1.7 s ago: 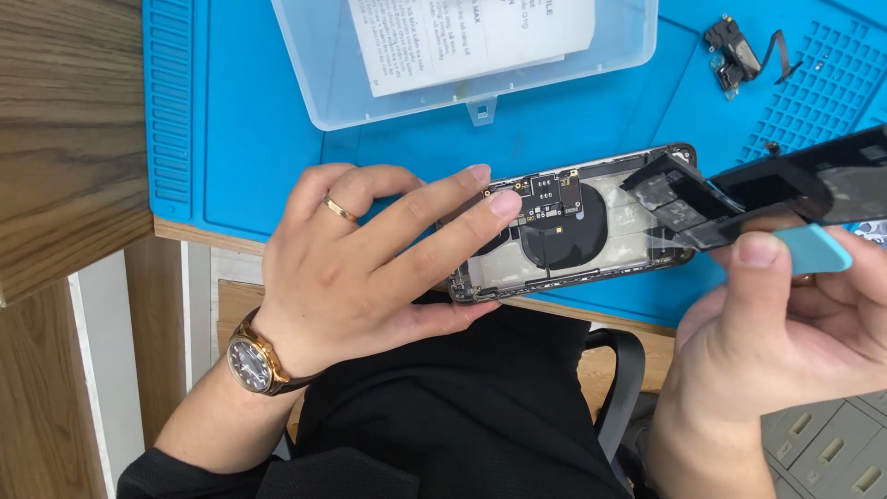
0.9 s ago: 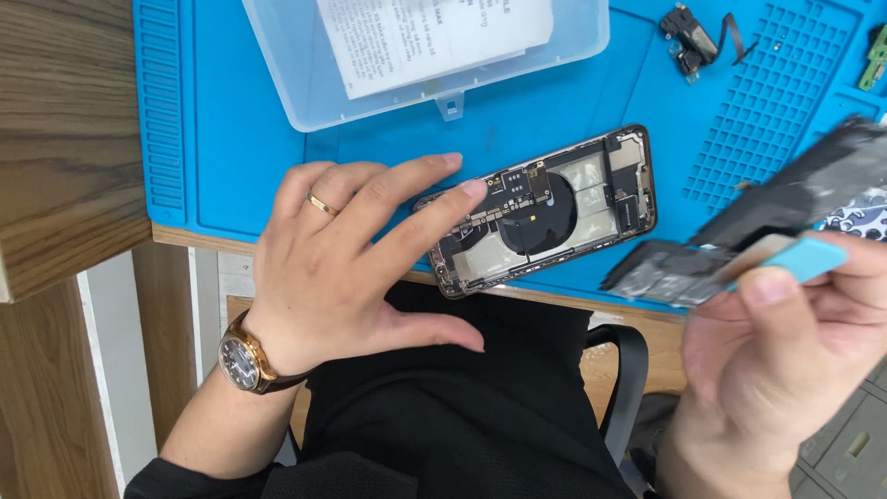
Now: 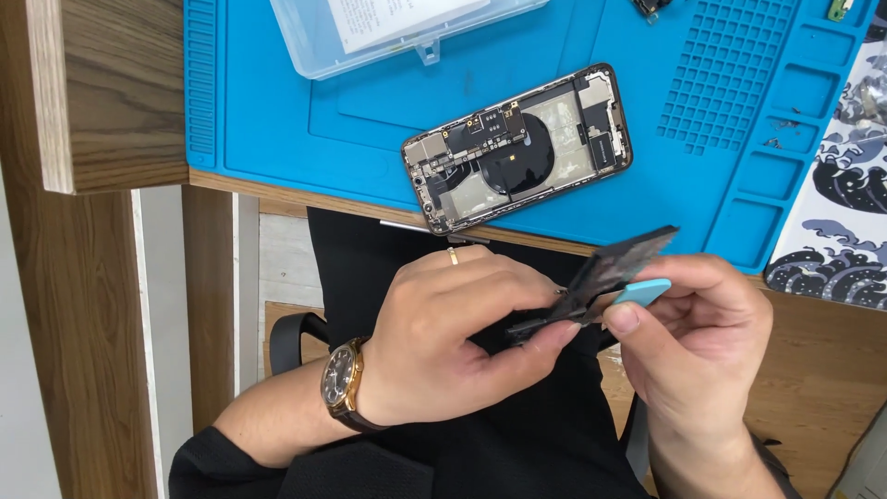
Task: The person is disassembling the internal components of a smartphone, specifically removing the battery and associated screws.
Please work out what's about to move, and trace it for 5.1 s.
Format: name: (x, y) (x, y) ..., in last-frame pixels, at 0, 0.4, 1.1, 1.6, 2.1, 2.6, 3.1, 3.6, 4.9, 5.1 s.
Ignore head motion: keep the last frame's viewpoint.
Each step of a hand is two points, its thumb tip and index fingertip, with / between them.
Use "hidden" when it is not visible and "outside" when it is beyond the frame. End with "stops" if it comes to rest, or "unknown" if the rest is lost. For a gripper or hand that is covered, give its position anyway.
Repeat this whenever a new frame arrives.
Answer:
black L-shaped phone battery: (599, 280) (586, 284) (424, 209) (469, 314) (361, 291) (409, 284) (408, 303) (412, 311) (388, 407) (406, 399)
metal pry blade with light blue grip: (631, 295) (619, 300) (687, 233) (675, 230) stops
left hand: (574, 320)/(561, 309) (559, 319)/(543, 311) (417, 258)/(403, 270) (454, 340)/(447, 330) (363, 309)/(353, 308) (407, 313)/(388, 317) (393, 332)/(388, 337) (388, 331)/(385, 341) (376, 377)/(388, 373) (389, 353)/(385, 370)
right hand: (613, 312)/(642, 274) (602, 313)/(642, 276) (683, 246)/(709, 200) (465, 324)/(492, 335) (418, 300)/(428, 303) (430, 310)/(437, 316) (427, 325)/(440, 337) (430, 334)/(442, 348) (454, 408)/(422, 407) (451, 415)/(482, 430)

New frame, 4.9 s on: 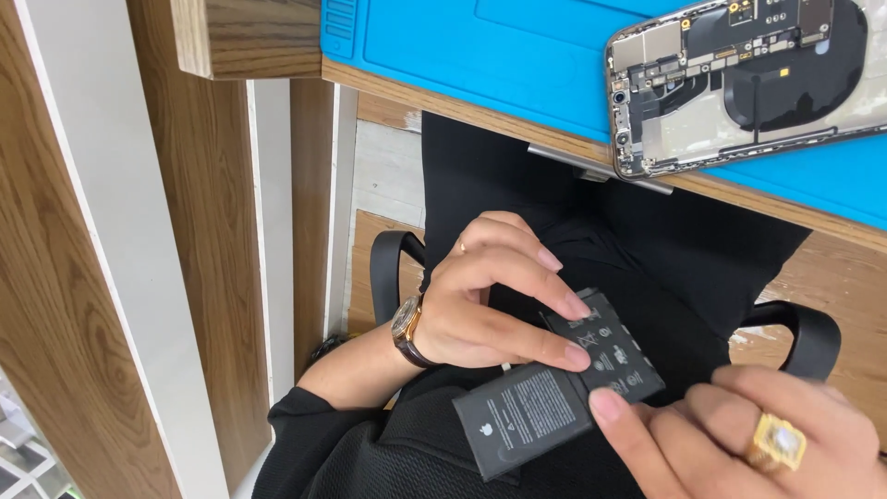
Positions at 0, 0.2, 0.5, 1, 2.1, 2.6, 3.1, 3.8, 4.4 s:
black L-shaped phone battery: (561, 388) (582, 381) (603, 292) outside hidden hidden hidden outside outside
opened smartphone chassis: (783, 72) (783, 72) (783, 72) (783, 72) (799, 58) (839, 38) outside (749, 61) (748, 58)
left hand: (562, 354)/(579, 354) (579, 326)/(578, 349) (579, 322)/(575, 310) (810, 423)/(824, 357) (737, 169)/outside (870, 113)/outside unknown
right hand: (640, 403)/(601, 395) (627, 407)/(671, 437) (613, 325)/(638, 335) outside unknown

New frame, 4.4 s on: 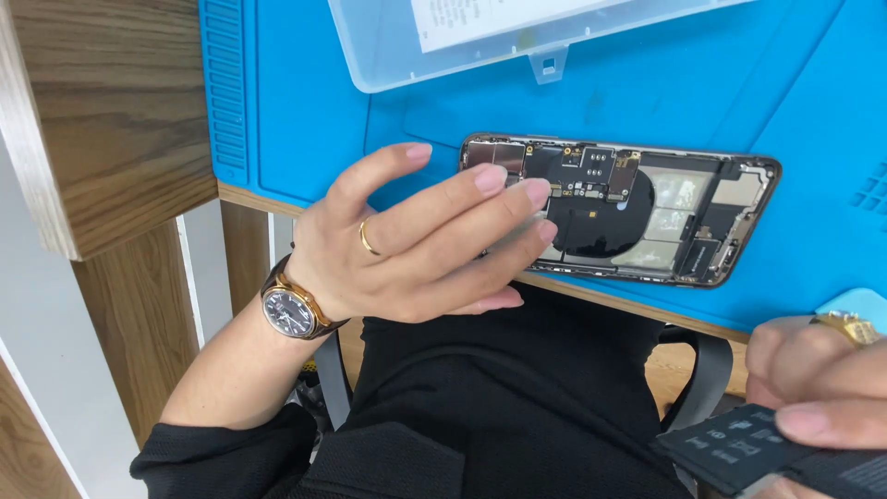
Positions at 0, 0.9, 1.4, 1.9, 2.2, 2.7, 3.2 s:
black L-shaped phone battery: (790, 460) (781, 455) (867, 478) outside outside outside hidden
opened smartphone chassis: (610, 211) (610, 211) (610, 211) (610, 211) (644, 245) (628, 210) (663, 212)
left hand: (530, 302)/(550, 220) (531, 315)/(543, 217) (490, 403)/(499, 238) (588, 355)/(583, 195) (543, 327)/(541, 138) (522, 254)/(390, 44) (559, 263)/(416, 16)
right hand: (799, 473)/(795, 421) (746, 449)/(720, 373) (801, 450)/(779, 403) outside outside outside outside

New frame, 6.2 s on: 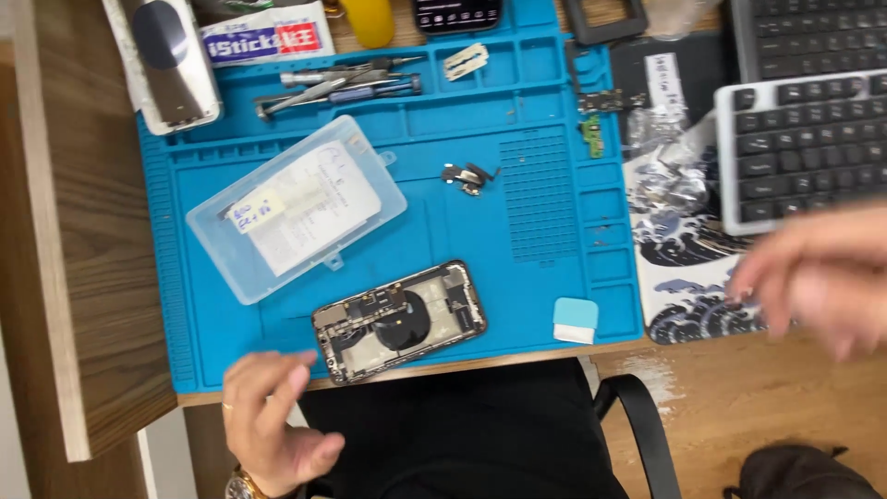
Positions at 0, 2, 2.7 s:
left hand: (339, 438)/(307, 372) (300, 371)/(305, 358) (327, 397)/(283, 338)
right hand: (799, 261)/(742, 261) (583, 295)/(612, 322) (397, 325)/(372, 309)

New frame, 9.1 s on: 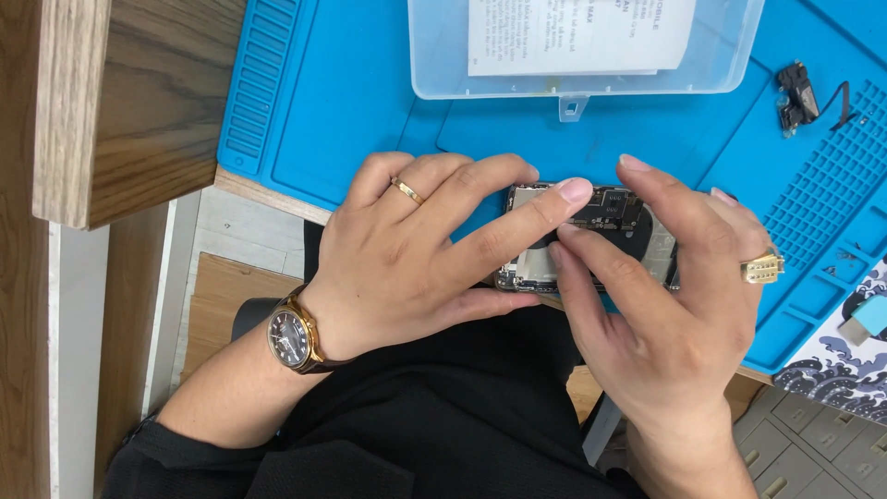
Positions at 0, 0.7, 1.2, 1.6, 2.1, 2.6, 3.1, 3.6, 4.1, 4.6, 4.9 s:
right hand: (564, 226)/(565, 224) (562, 238)/(559, 241) (543, 220)/(549, 228) (553, 222)/(574, 219) (591, 237)/(602, 227) (567, 224)/(571, 227) (571, 222)/(582, 221) (598, 221)/(599, 227) (591, 216)/(600, 226) (579, 255)/(580, 266) (588, 237)/(574, 219)

